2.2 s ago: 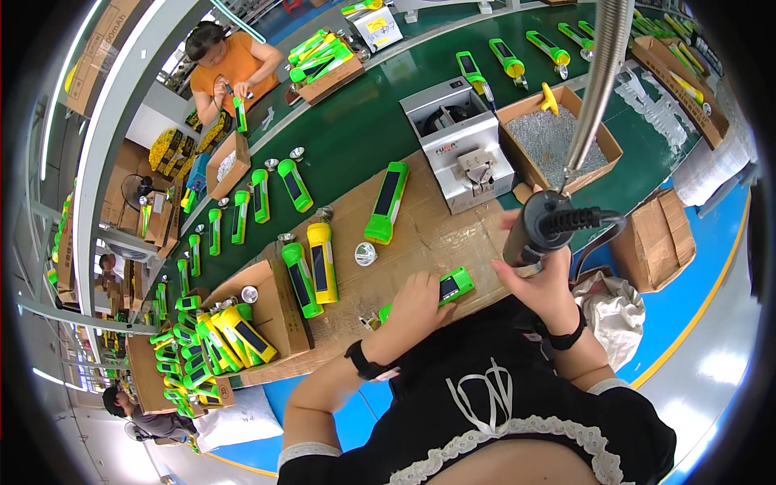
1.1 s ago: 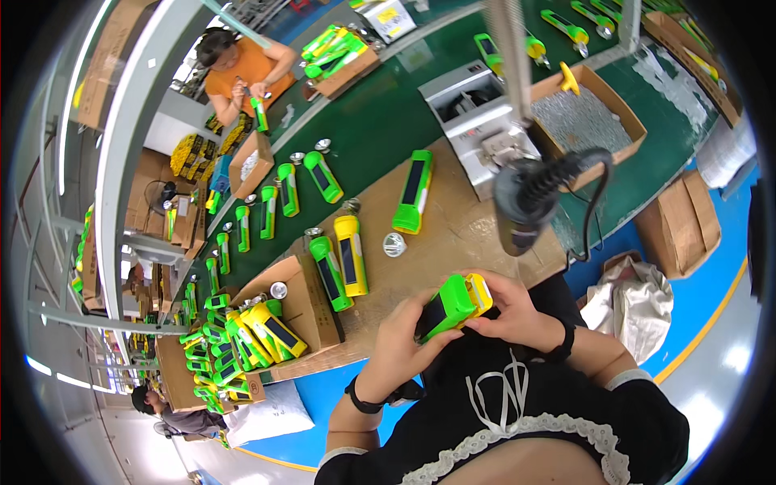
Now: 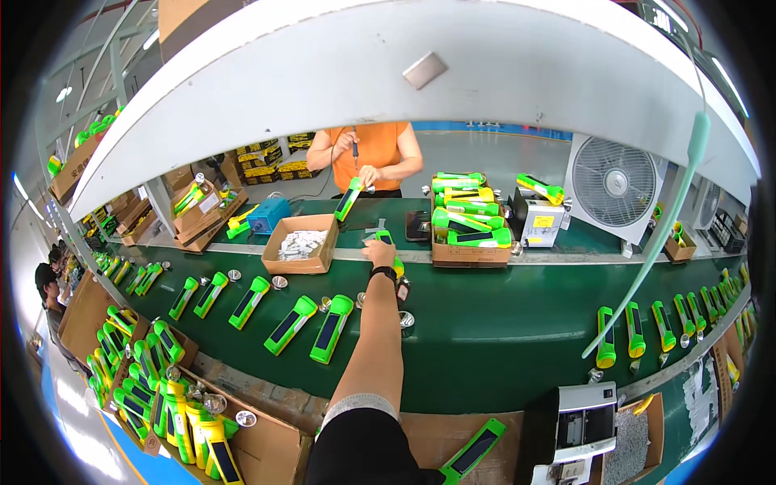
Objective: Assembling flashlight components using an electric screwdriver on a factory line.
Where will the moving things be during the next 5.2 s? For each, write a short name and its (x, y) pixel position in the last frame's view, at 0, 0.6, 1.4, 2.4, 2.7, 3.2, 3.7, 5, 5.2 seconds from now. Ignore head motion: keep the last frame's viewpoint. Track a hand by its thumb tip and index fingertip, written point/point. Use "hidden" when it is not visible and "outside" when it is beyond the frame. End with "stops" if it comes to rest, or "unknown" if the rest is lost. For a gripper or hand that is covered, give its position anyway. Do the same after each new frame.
green solar flashlight: (388, 252) (391, 242) (395, 228) stops
green solar flashlight: (473, 451) (473, 451) (473, 451) (472, 484) outside outside outside outside outside
left hand: (408, 245)/(381, 241) (446, 277)/(450, 269) unknown

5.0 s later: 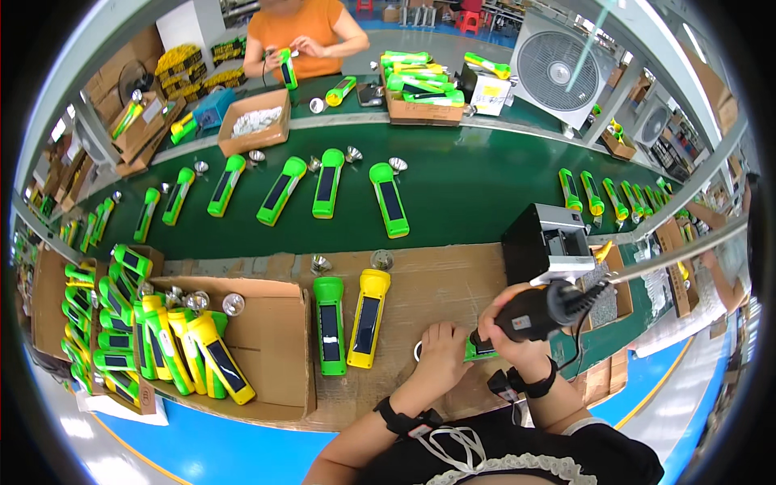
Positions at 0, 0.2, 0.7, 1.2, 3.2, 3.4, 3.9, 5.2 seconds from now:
black electric screwdriver: (527, 315) (521, 308) (617, 348) (609, 352) (636, 365) hidden hidden (636, 346)
green solar flashlight: (478, 347) (474, 351) (480, 347) (483, 350) (485, 186) (496, 169) (514, 178) (514, 178)
green solar flashlight: (389, 200) (389, 200) (389, 200) (389, 200) (389, 200) (389, 200) (389, 200) (412, 309)
green solar flashlight: (327, 183) (327, 183) (327, 183) (327, 183) (327, 183) (327, 183) (327, 183) (381, 315)
left hand: (469, 361)/(465, 332) (471, 359)/(468, 332) (463, 362)/(463, 336) (461, 363)/(463, 339) (482, 213)/(454, 207) (495, 189)/(469, 182) (425, 219)/(396, 196) (415, 345)/(386, 335)
right hand: (483, 330)/(500, 299) (483, 325)/(493, 298) (600, 362)/(603, 300) (637, 379)/(577, 317) (644, 356)/(644, 294) (637, 348)/(635, 293) (613, 360)/(614, 320) (619, 352)/(638, 313)

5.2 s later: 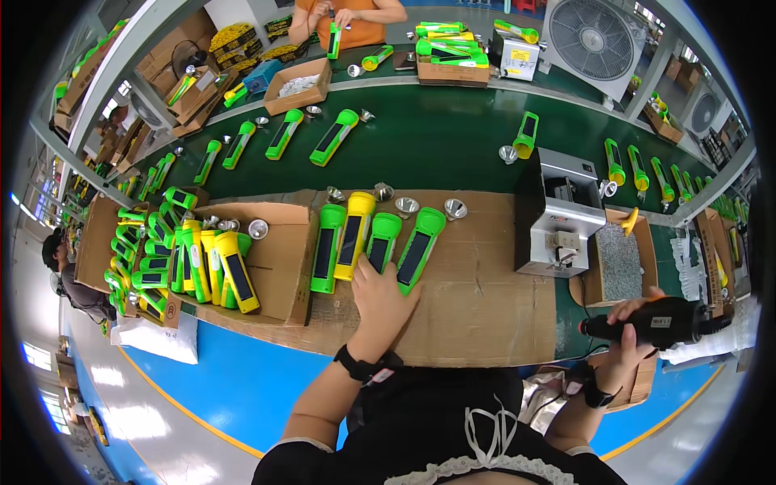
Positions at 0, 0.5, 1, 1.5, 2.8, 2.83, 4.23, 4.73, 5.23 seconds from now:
black electric screwdriver: (649, 324) (635, 313) (639, 316) (639, 328) (648, 259) (645, 273) (618, 334) (644, 269) (607, 325)
yellow solar flashlight: (354, 234) (354, 234) (354, 234) (380, 235) (470, 308) stops
green solar flashlight: (420, 249) (454, 262) (295, 248) (291, 254) stops
green solar flashlight: (381, 244) (411, 250) (260, 259) (264, 266) stops
left hand: (417, 284)/(390, 270) (440, 297)/(422, 276) (295, 272)/(276, 271) (367, 260)/(351, 239) (500, 326)/(502, 298) stops
right hand: (626, 325)/(656, 285) (617, 315)/(642, 275) (614, 316)/(641, 280) (613, 327)/(643, 290) (614, 254)/(636, 222) (614, 267)/(637, 233) (580, 332)/(621, 292) (623, 249)/(658, 224) (578, 318)/(619, 274)

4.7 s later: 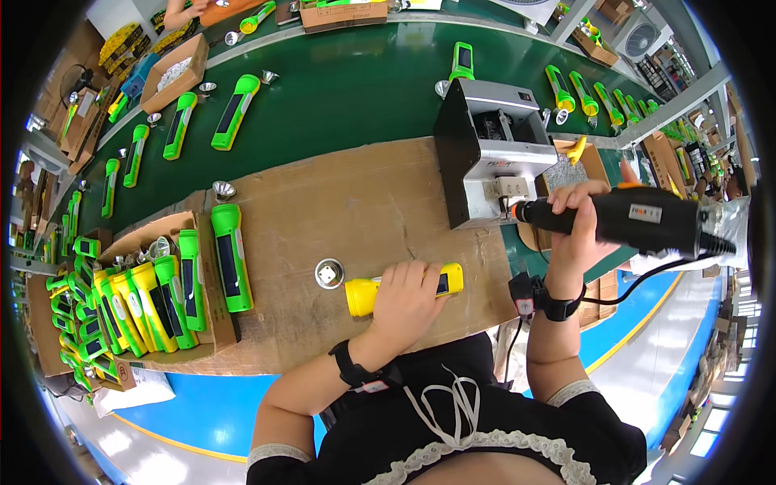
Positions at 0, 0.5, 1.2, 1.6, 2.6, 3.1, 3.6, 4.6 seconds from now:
black electric screwdriver: (616, 218) (580, 299) (546, 249) (561, 256) (521, 362) (487, 353) (481, 333) (602, 218)
left hand: (446, 296)/(439, 266) (445, 294)/(441, 265) (446, 292)/(441, 262) (445, 290)/(438, 260) (405, 301)/(392, 276) (400, 305)/(392, 275) (401, 303)/(391, 275) (400, 301)/(385, 277)
right hand: (586, 196)/(625, 161) (542, 297)/(586, 230) (488, 259)/(509, 225) (504, 257)/(536, 205) (470, 362)/(526, 291) (426, 343)/(460, 299) (412, 334)/(445, 286) (562, 214)/(588, 165)

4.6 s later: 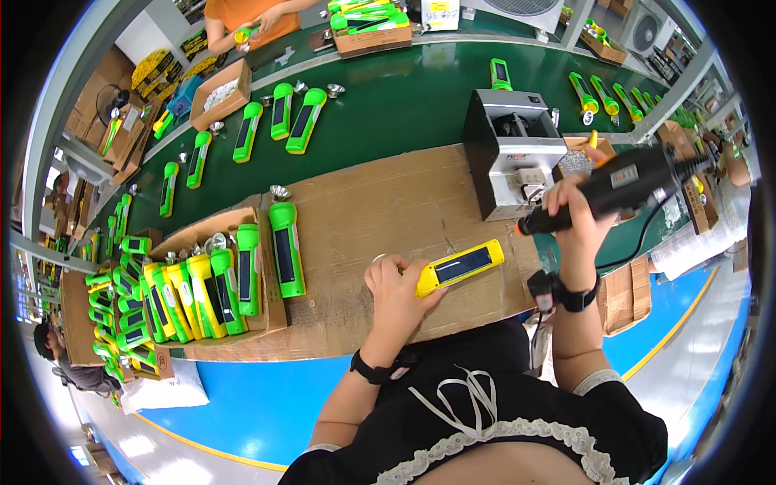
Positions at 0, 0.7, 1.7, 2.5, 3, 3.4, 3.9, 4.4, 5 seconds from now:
black electric screwdriver: (604, 189) (526, 263) (497, 231) (610, 275) (604, 260) (603, 266) (581, 248) (593, 255) (586, 281)
yellow solar flashlight: (451, 269) (436, 280) (429, 271) (420, 97) stops
green solar flashlight: (306, 120) (306, 120) (306, 120) (314, 109) (387, 207) (394, 270) (404, 261) (417, 263) (398, 196)
green solar flashlight: (281, 110) (281, 110) (281, 110) (290, 101) (341, 194) (352, 257) (366, 269) (366, 269) (367, 260)
left hand: (439, 288)/(426, 266) (441, 292)/(432, 267) (426, 285)/(410, 255) (323, 129)/(295, 123) (393, 239)/(357, 233) (395, 313)/(373, 285) (399, 313)/(426, 293) (448, 289)/(447, 266) (374, 266)/(353, 260)
right hand: (568, 189)/(587, 148) (466, 271)/(493, 209) (449, 254)/(455, 216) (568, 267)/(598, 235) (557, 257)/(588, 216) (580, 272)/(610, 226) (606, 255)/(620, 225) (608, 263)/(615, 245) (605, 316)/(616, 225)

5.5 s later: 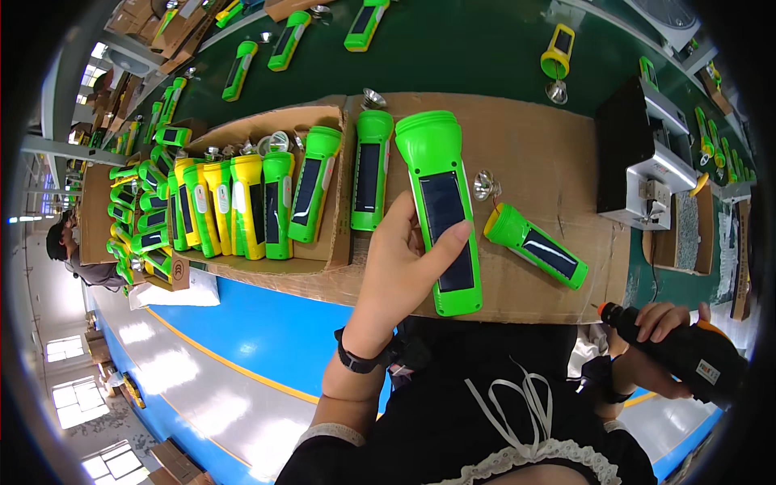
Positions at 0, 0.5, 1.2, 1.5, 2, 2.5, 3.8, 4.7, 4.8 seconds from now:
black electric screwdriver: (679, 349) (680, 347) (678, 357) (681, 357) (673, 345) (678, 326) (678, 309) (676, 238) (675, 237)
green solar flashlight: (440, 212) (453, 157) (513, 154) (489, 131) (386, 21) (402, 34) (413, 27) (337, 26) (336, 24)
left hand: (466, 226)/(450, 197) (462, 160)/(482, 166) (531, 155)/(523, 158) (499, 123)/(494, 128) (402, 11)/(391, 12) (427, 14)/(385, 26) (410, 13)/(406, 8) (378, 0)/(318, 14) outside/(315, 12)
right hand: (680, 412)/(703, 297) (684, 386)/(690, 304) (684, 392)/(689, 309) (685, 392)/(687, 310) (678, 374)/(677, 302) (686, 348)/(685, 284) (684, 337)/(680, 267) (688, 303)/(688, 200) (686, 303)/(687, 201)

